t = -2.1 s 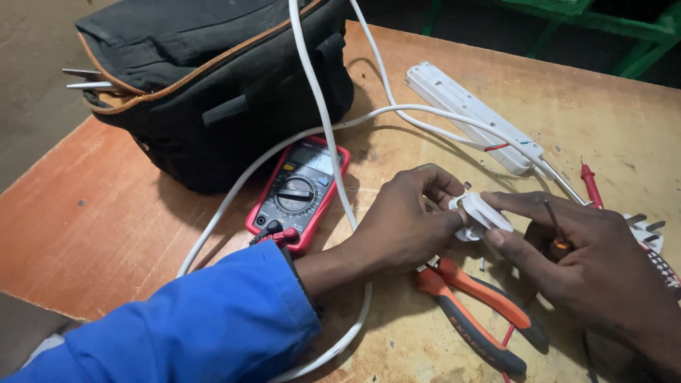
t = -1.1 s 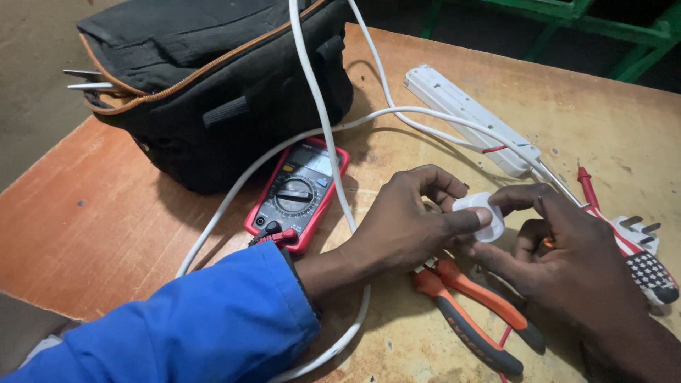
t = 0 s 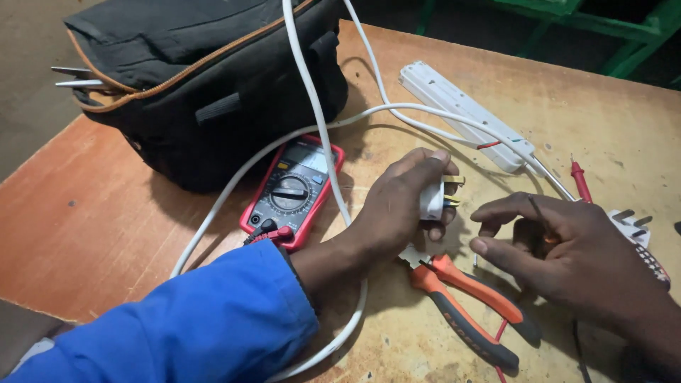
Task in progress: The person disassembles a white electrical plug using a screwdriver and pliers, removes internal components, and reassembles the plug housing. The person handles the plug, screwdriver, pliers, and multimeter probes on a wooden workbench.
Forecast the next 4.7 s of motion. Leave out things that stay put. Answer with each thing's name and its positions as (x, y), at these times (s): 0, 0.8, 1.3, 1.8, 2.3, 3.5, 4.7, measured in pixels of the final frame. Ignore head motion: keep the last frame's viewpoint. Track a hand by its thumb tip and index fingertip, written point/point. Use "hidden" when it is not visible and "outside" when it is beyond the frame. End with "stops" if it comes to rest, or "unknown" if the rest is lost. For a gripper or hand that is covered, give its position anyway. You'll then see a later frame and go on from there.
white three-pin plug: (435, 199) (422, 199) (415, 190) (418, 194) (421, 197) (452, 236) (454, 244)
orange and black screwdriver: (549, 236) hidden hidden hidden (543, 253) (579, 233) (545, 241)
small silver screw: (475, 261) (475, 261) (475, 261) hidden hidden (500, 224) hidden
left hand: (443, 151)/(452, 176) (432, 151)/(433, 170) (420, 147)/(422, 162) (423, 159)/(428, 165) (430, 152)/(436, 158) (472, 174)/(466, 201) (467, 166)/(471, 219)
right hand: (479, 250)/(475, 230) (475, 270)/(462, 246) (500, 239)/(484, 237) (485, 262)/(478, 261) (488, 254)/(481, 250) (513, 224)/(496, 221) (468, 238)/(474, 236)

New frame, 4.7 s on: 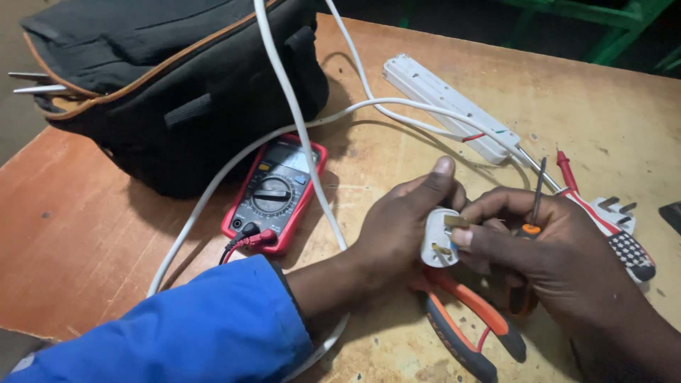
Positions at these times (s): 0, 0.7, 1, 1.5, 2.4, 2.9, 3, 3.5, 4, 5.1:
white three-pin plug: (439, 237) (419, 213) (408, 196) (407, 195) (407, 196) (406, 183) (405, 182) (412, 196) hidden hidden
orange and black screwdriver: (530, 231) (517, 192) (525, 174) (529, 206) (509, 201) (500, 210) (498, 210) (478, 221) (478, 229) (483, 234)
left hand: (449, 157)/(456, 211) (420, 134)/(445, 181) (408, 119)/(424, 158) (416, 125)/(422, 149) (420, 127)/(429, 169) (443, 167)/(435, 170) (446, 170)/(438, 171) (443, 156)/(431, 176) (433, 151)/(426, 179) (428, 185)/(439, 175)
right hand: (453, 231)/(460, 229) (500, 212)/(495, 186) (528, 198)/(542, 136) (561, 229)/(561, 191) (531, 214)/(526, 192) (500, 225)/(507, 209) (502, 211)/(527, 251) (487, 221)/(492, 235) (481, 235)/(484, 245) (501, 217)/(507, 259)

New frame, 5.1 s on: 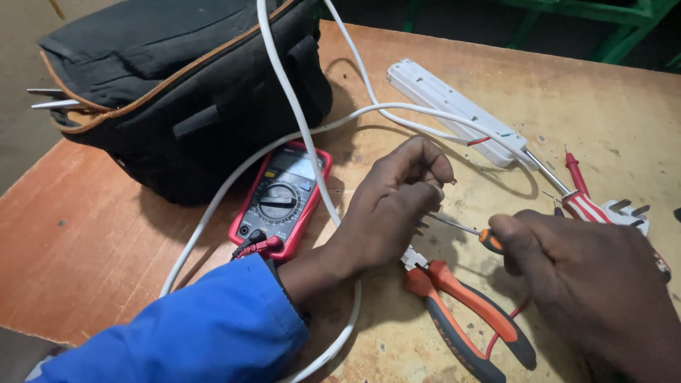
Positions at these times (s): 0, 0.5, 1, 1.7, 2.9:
orange and black screwdriver: (490, 239) (491, 242) (497, 250) (480, 238) (499, 270)
left hand: (432, 192)/(442, 182) (433, 197)/(444, 188) (435, 197)/(446, 189) (425, 192)/(434, 186) (439, 211)/(448, 203)
right hand: (508, 222)/(515, 265) (504, 220)/(534, 275) (476, 259)/(504, 241) (494, 230)/(489, 260) (482, 243)/(499, 281)

